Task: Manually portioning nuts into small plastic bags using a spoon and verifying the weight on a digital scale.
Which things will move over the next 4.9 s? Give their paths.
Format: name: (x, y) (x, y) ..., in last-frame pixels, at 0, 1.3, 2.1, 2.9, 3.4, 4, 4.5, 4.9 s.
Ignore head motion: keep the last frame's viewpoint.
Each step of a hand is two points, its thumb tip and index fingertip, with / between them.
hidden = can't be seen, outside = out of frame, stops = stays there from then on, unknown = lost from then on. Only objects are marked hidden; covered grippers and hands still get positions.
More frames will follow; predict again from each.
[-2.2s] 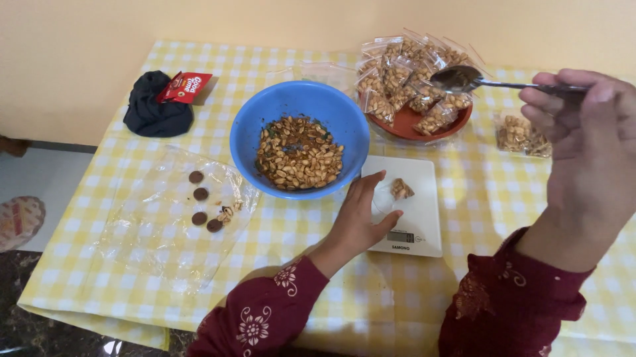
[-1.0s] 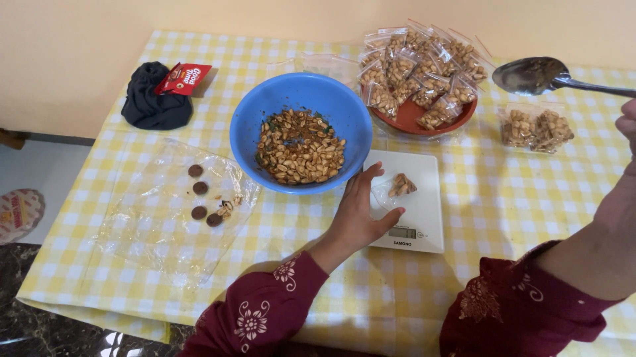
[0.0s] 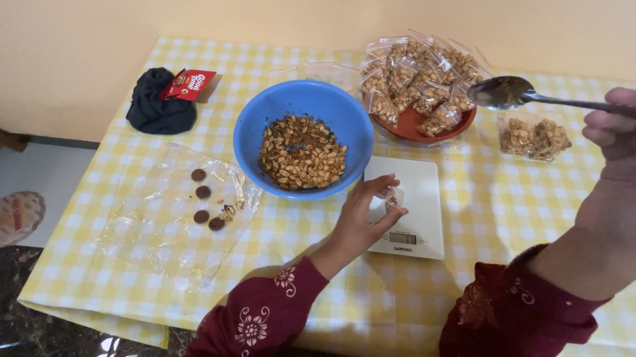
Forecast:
metal spoon: hidden (410, 147) (389, 163) (383, 122) (355, 151) stops
small zip bag of nuts: (392, 199) (348, 193) (351, 198) (359, 208) (360, 179) (384, 195) (396, 196) (399, 199)
left hand: (403, 212)/(392, 179) (346, 174)/(364, 164) (348, 176)/(366, 177) (360, 179)/(376, 189) (365, 196)/(366, 166) (392, 210)/(395, 166) (394, 208)/(392, 187) (402, 214)/(399, 197)

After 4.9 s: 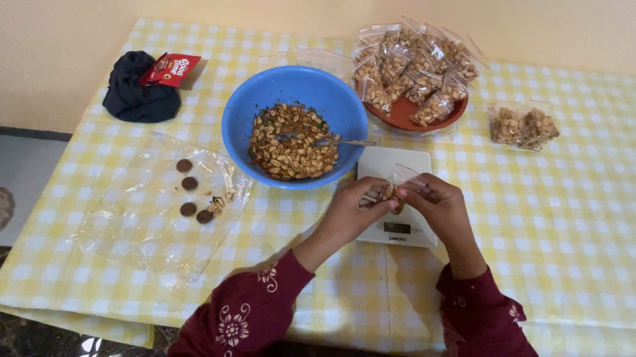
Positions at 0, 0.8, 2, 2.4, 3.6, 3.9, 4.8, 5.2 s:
small zip bag of nuts: (393, 187) (399, 179) (401, 183) (401, 183) (403, 175) (372, 218) (354, 193) (393, 185)
left hand: (396, 203)/(392, 186) (379, 190)/(381, 177) (376, 183)/(375, 192) (378, 190)/(379, 187) outside/(324, 342) (390, 273)/(382, 196) (343, 200)/(353, 164) (352, 208)/(355, 187)
right hand: (396, 195)/(396, 188) (421, 190)/(409, 181) (467, 174)/(464, 164) (406, 213)/(406, 197) (432, 183)/(430, 175) (410, 210)/(401, 210) (390, 192)/(385, 191) (410, 207)/(413, 190)

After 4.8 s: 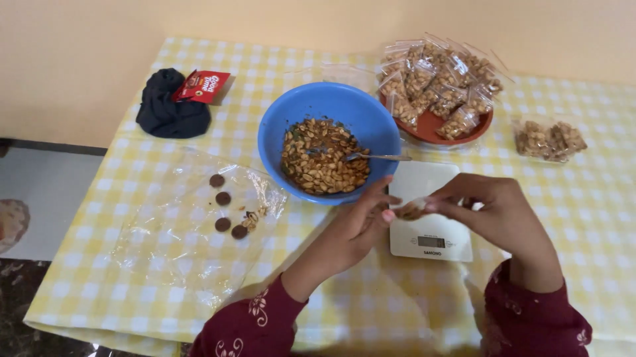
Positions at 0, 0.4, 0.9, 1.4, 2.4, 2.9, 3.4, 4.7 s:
metal spoon: (377, 157) (377, 157) (377, 157) (377, 157) (377, 157) (377, 157) (377, 157) (362, 152)
small zip bag of nuts: (411, 209) (432, 198) (432, 201) (432, 201) (436, 201) (402, 226) (383, 224) (370, 221)
left hand: (389, 214)/(392, 178) (395, 222)/(397, 201) (389, 215)/(385, 218) (396, 217)/(383, 223) (398, 222)/(389, 227) (412, 242)/(403, 198) (405, 229)/(393, 206) (394, 221)/(385, 209)
right hand: (431, 205)/(425, 205) (442, 219)/(445, 201) (506, 200)/(499, 200) (493, 203)/(494, 200) (443, 223)/(440, 219) (416, 226)/(413, 225) (396, 164)/(394, 148) (386, 130)/(384, 131)

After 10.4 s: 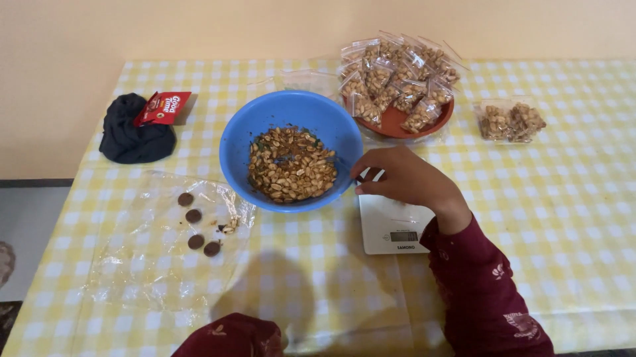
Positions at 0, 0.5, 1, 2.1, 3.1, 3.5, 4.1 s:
metal spoon: (344, 171) (323, 184) (323, 184) (323, 184) hidden hidden hidden
small zip bag of nuts: (402, 210) (402, 210) (403, 196) (413, 196) (364, 139) (357, 135) (359, 141)
right hand: (357, 191)/(351, 177) (387, 184)/(379, 169) (410, 221)/(394, 207) (432, 190)/(428, 171) (384, 179)/(398, 158) (439, 178)/(435, 176) (426, 183)/(449, 167)

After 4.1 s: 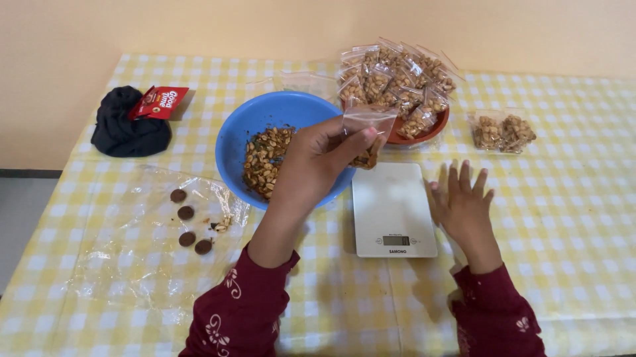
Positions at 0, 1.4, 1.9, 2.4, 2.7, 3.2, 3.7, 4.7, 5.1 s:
small zip bag of nuts: (367, 137) (371, 143) (388, 152) (386, 153) (397, 152) stops
left hand: (376, 137)/(385, 134) (376, 136)/(383, 148) (393, 146)/(400, 141) (389, 150)/(387, 150) (398, 153)/(396, 146) (394, 149)/(395, 139) (390, 148)/(392, 141) (401, 150)/(404, 149) (402, 151)/(401, 150)
right hand: (423, 186)/(445, 172) (438, 194)/(449, 171) (472, 185)/(473, 177) (467, 140)/(461, 127) (400, 156)/(405, 144) (406, 159)/(410, 152) (412, 152)/(411, 143) stops

